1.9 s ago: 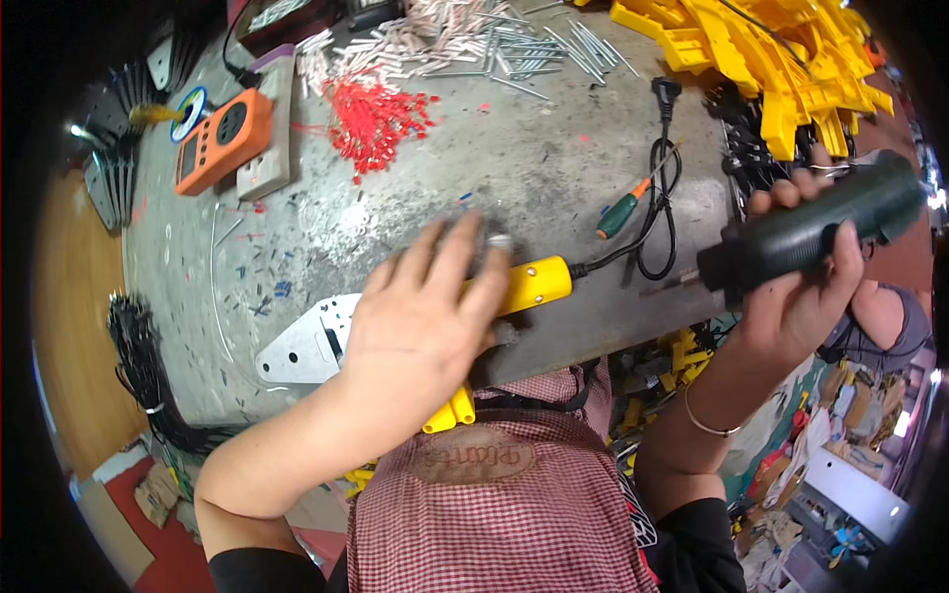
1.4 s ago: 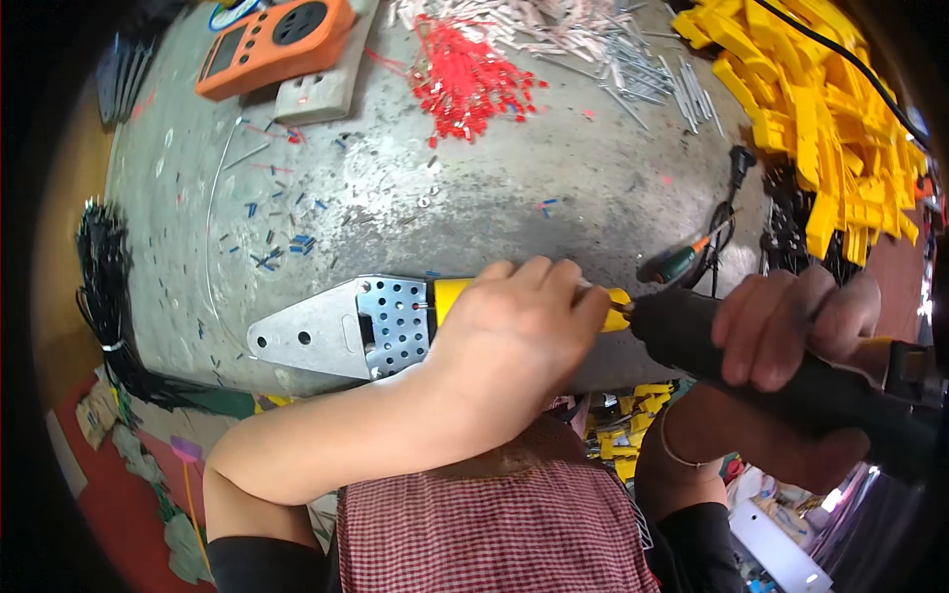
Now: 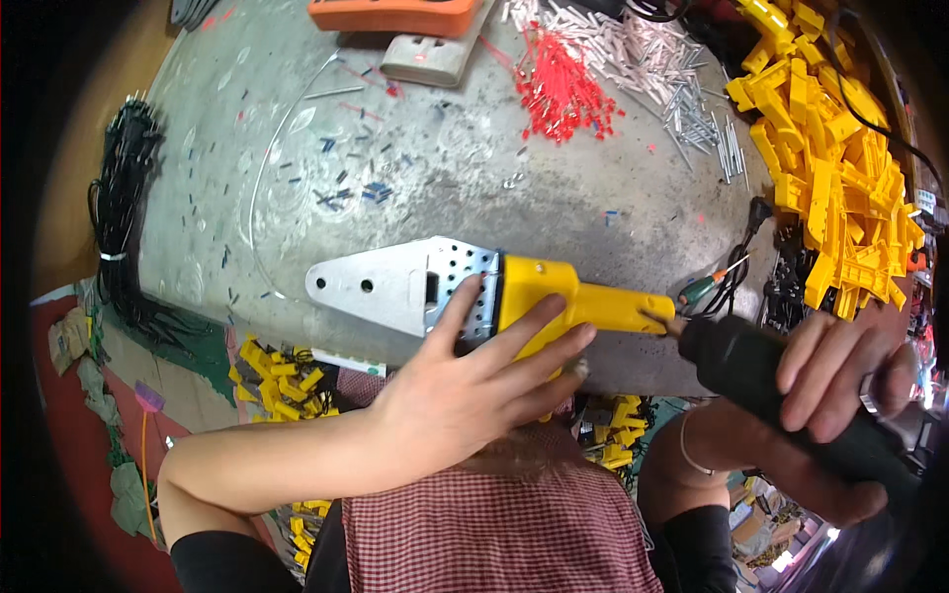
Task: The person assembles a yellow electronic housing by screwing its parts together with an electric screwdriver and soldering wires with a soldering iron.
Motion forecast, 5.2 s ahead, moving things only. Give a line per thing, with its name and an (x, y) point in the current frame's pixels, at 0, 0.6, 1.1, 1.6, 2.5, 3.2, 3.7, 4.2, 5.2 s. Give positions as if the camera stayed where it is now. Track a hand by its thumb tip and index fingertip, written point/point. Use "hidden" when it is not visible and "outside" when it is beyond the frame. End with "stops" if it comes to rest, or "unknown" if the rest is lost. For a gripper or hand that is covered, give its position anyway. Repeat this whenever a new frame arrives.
yellow pipe-welding tool with metal plate and black cord: (531, 294) (560, 285) (566, 237) (563, 237) (576, 314) (558, 311) stops
dark green electric screwdriver: (801, 397) (678, 276) (631, 511) (662, 534) (740, 505) (758, 329) (729, 312) (731, 318) (746, 333)
left hand: (519, 409)/(568, 369) (549, 399)/(577, 374) (552, 342)/(600, 315) (546, 349)/(591, 318) (559, 441)/(600, 397) (496, 202)/(494, 197) (491, 312)/(491, 289) (487, 318)/(503, 289) (478, 228)/(504, 195)
right hand: (847, 543)/(891, 388) (833, 446)/(765, 218) outside/(657, 536) outside/(708, 555) (797, 523)/(792, 508) (827, 346)/(815, 302) (797, 314)/(779, 281) (806, 321)/(788, 290) (816, 349)/(804, 303)

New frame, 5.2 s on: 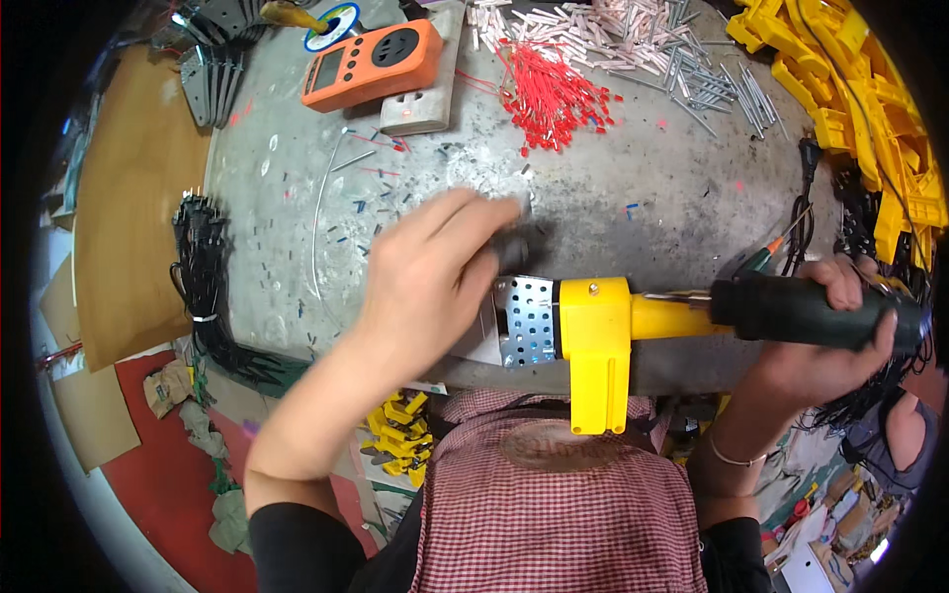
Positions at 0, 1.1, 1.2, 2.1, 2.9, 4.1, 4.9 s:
yellow pipe-welding tool with metal plate and black cord: (590, 319) (586, 313) (587, 313) (602, 312) (589, 317) (583, 315) (580, 339)
dark green electric screwdriver: (808, 311) (782, 343) (780, 344) (784, 338) (782, 345) (773, 351) (866, 319)
left hand: (491, 251)/(506, 215) (522, 362)/(518, 346) (519, 359)/(518, 343) (527, 356)/(538, 334) (520, 359)/(531, 335) (515, 361)/(521, 348) (484, 378)/(505, 331)
right hand: (889, 321)/(868, 264) (854, 354)/(836, 314) (855, 354)/(838, 316) (847, 345)/(836, 312) (853, 350)/(837, 309) (860, 360)/(837, 326) (843, 346)/(861, 331)

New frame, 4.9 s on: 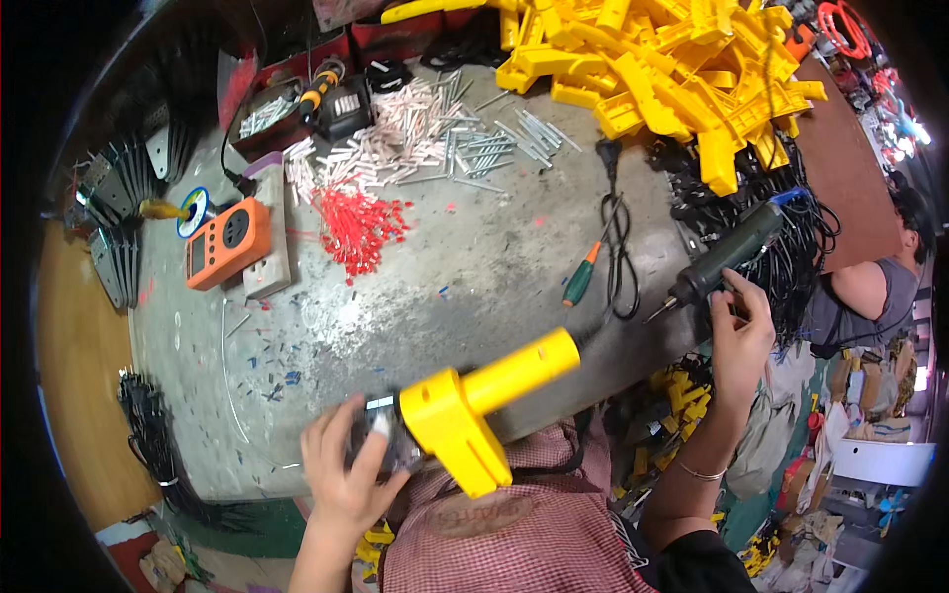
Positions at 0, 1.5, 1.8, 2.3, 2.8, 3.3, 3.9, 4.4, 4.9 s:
yellow pipe-welding tool with metal plate and black cord: (437, 412) (168, 361) (182, 320) (222, 317) (186, 361) (186, 361) (186, 361) (199, 322) (192, 347)
white sheet of green round stickers: (347, 494) (347, 494) (347, 494) (347, 494) (347, 494) (361, 497) (376, 514) (246, 514) (234, 500)
left hand: (397, 470)/(381, 426) (153, 405)/(146, 372) (145, 347)/(148, 319) (179, 339)/(182, 315) (361, 530)/(332, 491) (384, 508)/(380, 484) (370, 557)/(369, 537) (284, 547)/(278, 525) (274, 534)/(268, 512)
right hand: (720, 291)/(732, 267) (244, 212)/(246, 180) (248, 218)/(255, 190) (195, 271)/(183, 251) (356, 483)/(349, 474) (383, 496)/(374, 487) (220, 311)/(226, 305) (208, 288)/(216, 278) (204, 303)/(212, 298)

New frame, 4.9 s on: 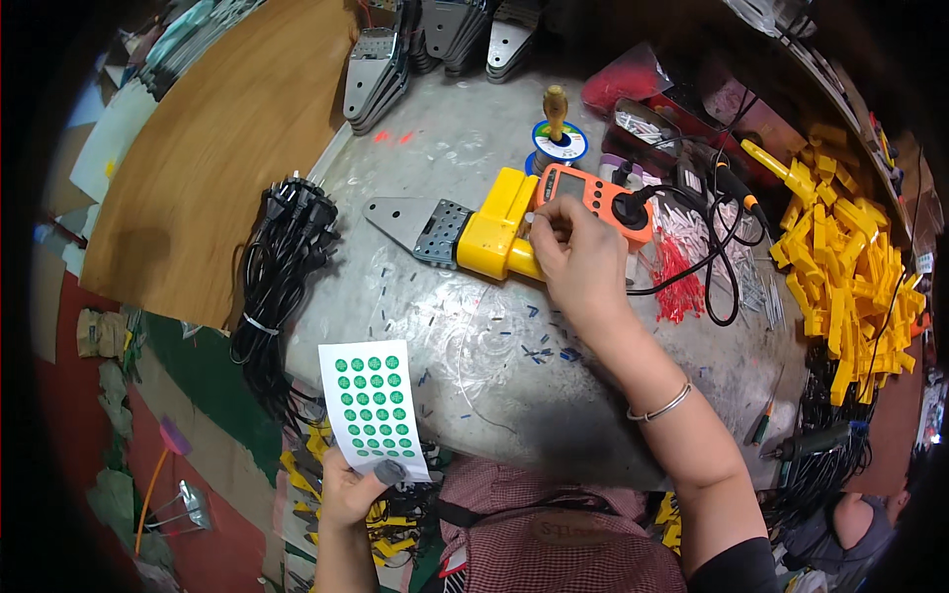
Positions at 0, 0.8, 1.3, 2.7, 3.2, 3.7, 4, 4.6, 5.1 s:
yellow pipe-welding tool with metal plate and black cord: (486, 242) (482, 240) (482, 240) (482, 240) (482, 240) (498, 227) (310, 493) hidden hidden
white sheet of green round stickers: (374, 409) (367, 405) (365, 511) (481, 470) (514, 476) stops
left hand: (394, 470)/(395, 442) (385, 469)/(386, 441) (387, 513)/(378, 495) (459, 494)/(450, 449) (417, 404)/(425, 369) (499, 289)/(539, 212) (336, 525)/(311, 461) (325, 479)/(327, 455) (513, 297)/(557, 252)
right hand: (539, 222)/(549, 226) (508, 249)/(511, 208) (484, 531)/(466, 476) (614, 475)/(621, 477) (693, 339)/(703, 315) (782, 161)/(769, 138) (634, 341)/(608, 335) (640, 350)/(631, 330) (633, 349)/(621, 326)

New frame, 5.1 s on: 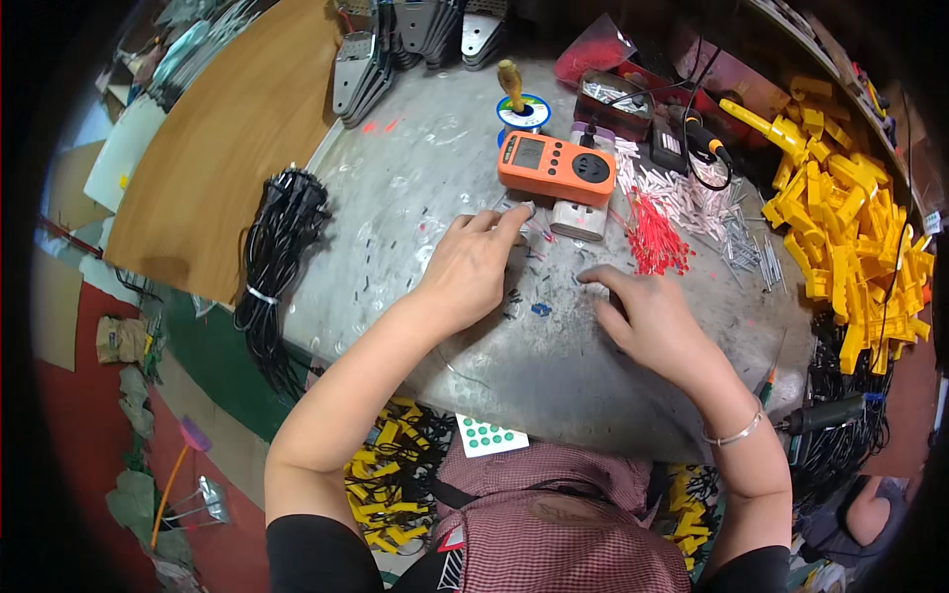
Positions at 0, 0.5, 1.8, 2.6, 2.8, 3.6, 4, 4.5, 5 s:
wooden hand brush: hidden hidden (839, 52) (883, 202) (777, 309) (689, 346) (608, 321) (539, 325) (499, 284)
left hand: (486, 257)/(524, 211) (490, 254)/(533, 202) (489, 265)/(517, 213) (394, 358)/(422, 305) (414, 350)/(452, 306) (321, 399)/(339, 356) (308, 408)/(316, 369) (308, 410)/(316, 376) (302, 410)/(306, 379)
right hand: (606, 302)/(594, 281) (622, 329)/(608, 307) (838, 85)/(854, 77) (909, 265)/(917, 239) (802, 377)/(816, 354) (692, 413)/(714, 377) (639, 387)/(653, 344) (600, 378)/(608, 336) (551, 341)/(554, 310)

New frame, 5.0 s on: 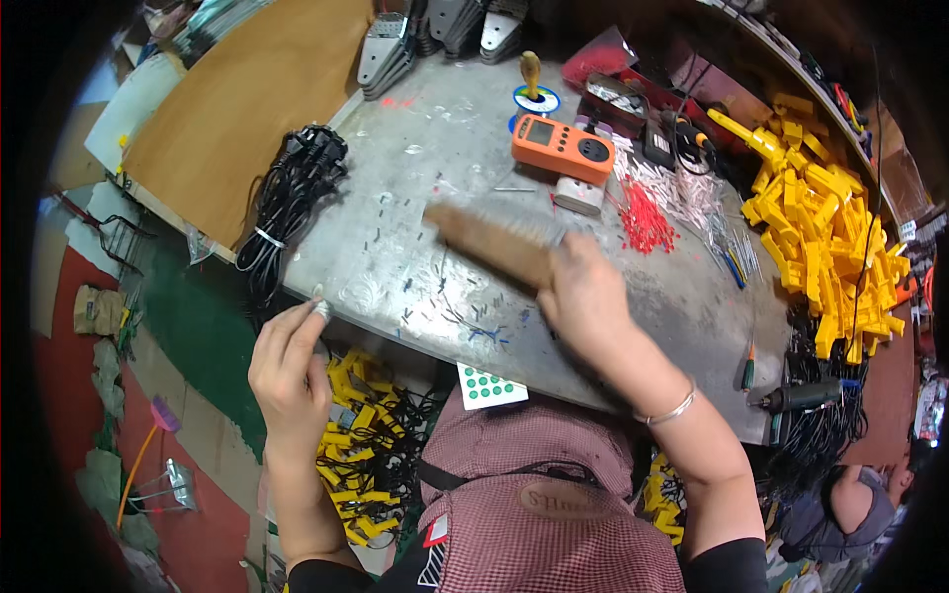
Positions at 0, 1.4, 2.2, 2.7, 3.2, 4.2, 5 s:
wooden hand brush: (501, 246) (665, 227) (426, 259) (325, 291) (355, 433) (725, 322) (404, 144)
left hand: (299, 355)/(311, 317) (514, 242)/(541, 219) (252, 254)/(258, 207) (115, 380)/(90, 337) (154, 325)/(145, 277) (138, 271)/(128, 211) (378, 131)/(369, 98)
right hand: (546, 302)/(551, 272) (673, 306)/(684, 273) (477, 310)/(478, 282) (398, 316)/(399, 291) (464, 449)/(451, 411) (710, 387)/(720, 368) (643, 333)/(637, 305)

